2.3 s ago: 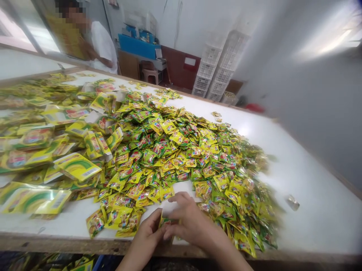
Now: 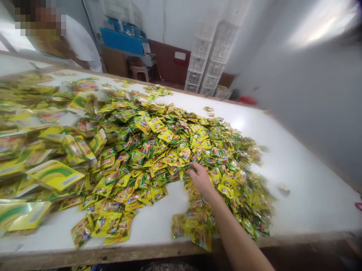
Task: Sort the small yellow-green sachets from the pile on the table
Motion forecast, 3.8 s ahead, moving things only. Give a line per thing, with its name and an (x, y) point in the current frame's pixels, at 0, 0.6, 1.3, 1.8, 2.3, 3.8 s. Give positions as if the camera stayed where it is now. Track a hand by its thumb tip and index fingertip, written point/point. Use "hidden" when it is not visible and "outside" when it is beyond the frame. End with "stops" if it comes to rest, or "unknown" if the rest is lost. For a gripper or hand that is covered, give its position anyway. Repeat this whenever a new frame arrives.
yellow-green carton: (55, 175) (55, 175) (55, 175) (55, 175) (137, 191) (162, 227)
bunch of yellow-green sachets: hidden (176, 192) (168, 209) (178, 202) (187, 196) hidden
right hand: (190, 172)/(184, 167) (177, 188)/(177, 185) (164, 213)/(162, 207) unknown

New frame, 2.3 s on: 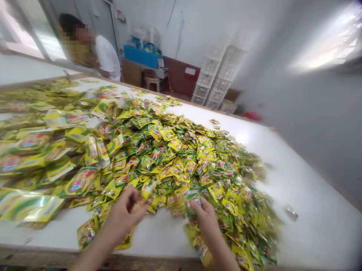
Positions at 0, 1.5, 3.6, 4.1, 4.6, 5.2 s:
yellow-green carton: (145, 195) (166, 236) hidden hidden hidden hidden
yellow-green carton: (40, 209) (40, 209) (40, 209) (33, 207) (138, 215) (170, 229)
bunch of yellow-green sachets: hidden hidden hidden hidden (173, 201) (186, 203)
left hand: (145, 203)/(137, 201) (172, 235)/(177, 218) unknown
right hand: (192, 199)/(192, 205) (167, 235)/(166, 232) (191, 167)/(188, 162) (189, 189)/(191, 183) (164, 201)/(165, 202) (184, 209)/(181, 200)

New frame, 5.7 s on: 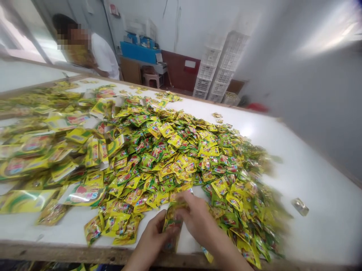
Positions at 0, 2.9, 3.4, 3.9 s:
right hand: (181, 212)/(173, 203) (215, 137)/(219, 132) (178, 137)/(179, 121) (178, 177)/(175, 154)

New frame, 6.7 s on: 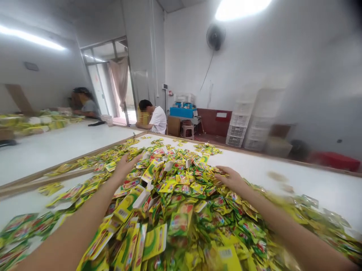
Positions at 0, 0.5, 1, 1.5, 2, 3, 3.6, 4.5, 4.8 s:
yellow-green carton: hidden hidden hidden hidden outside outside outside (260, 266) outside
left hand: (139, 155)/(131, 153) (154, 157)/(153, 159) (142, 213)/(146, 209) (158, 263)/(162, 238) outside unknown
right hand: (216, 174)/(215, 167) (186, 158)/(187, 155) (173, 233)/(169, 202) outside/(219, 269) unknown

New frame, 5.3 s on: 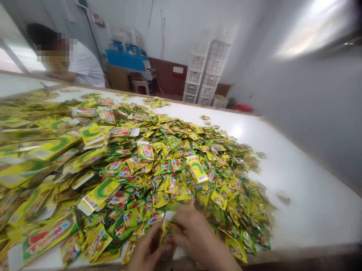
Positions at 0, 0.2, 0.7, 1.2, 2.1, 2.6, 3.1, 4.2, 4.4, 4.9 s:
yellow-green carton: (166, 235) (167, 240) (166, 239) (169, 241) (167, 249) hidden hidden hidden hidden hidden
yellow-green carton: (145, 151) (145, 151) (145, 151) (145, 151) (145, 151) (145, 151) (145, 151) (131, 222) (138, 235) (162, 237)
bunch of yellow-green sachets: (174, 218) (171, 227) hidden hidden hidden hidden hidden hidden hidden hidden
bunch of yellow-green sachets: hidden hidden hidden hidden hidden hidden (156, 217) (157, 221) (172, 216) (167, 227)
left hand: (169, 240)/(172, 224) (169, 244)/(175, 232) (168, 242)/(172, 227) (164, 235)/(168, 223) (158, 257)/(166, 247) unknown
right hand: (177, 227)/(174, 231) (175, 233)/(171, 237) (166, 244)/(167, 246) (171, 233)/(170, 227) (172, 255)/(166, 248) (172, 186)/(171, 176) (157, 214)/(164, 210) (162, 230)/(161, 219) (171, 218)/(173, 209) (175, 233)/(165, 232)

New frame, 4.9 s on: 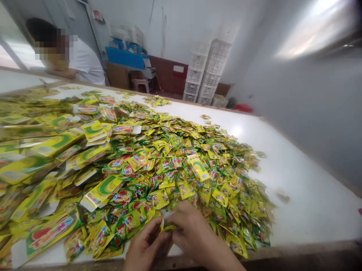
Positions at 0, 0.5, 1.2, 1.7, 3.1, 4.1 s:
bunch of yellow-green sachets: hidden hidden hidden hidden (170, 215) (179, 212)
left hand: (169, 233)/(170, 219) (162, 239)/(164, 228) (159, 229)/(161, 217) (161, 228)/(167, 221) unknown
right hand: (178, 229)/(168, 228) (164, 239)/(158, 236) (167, 223)/(163, 219) (167, 221)/(167, 222) (177, 217)/(174, 200) (180, 215)/(181, 209)

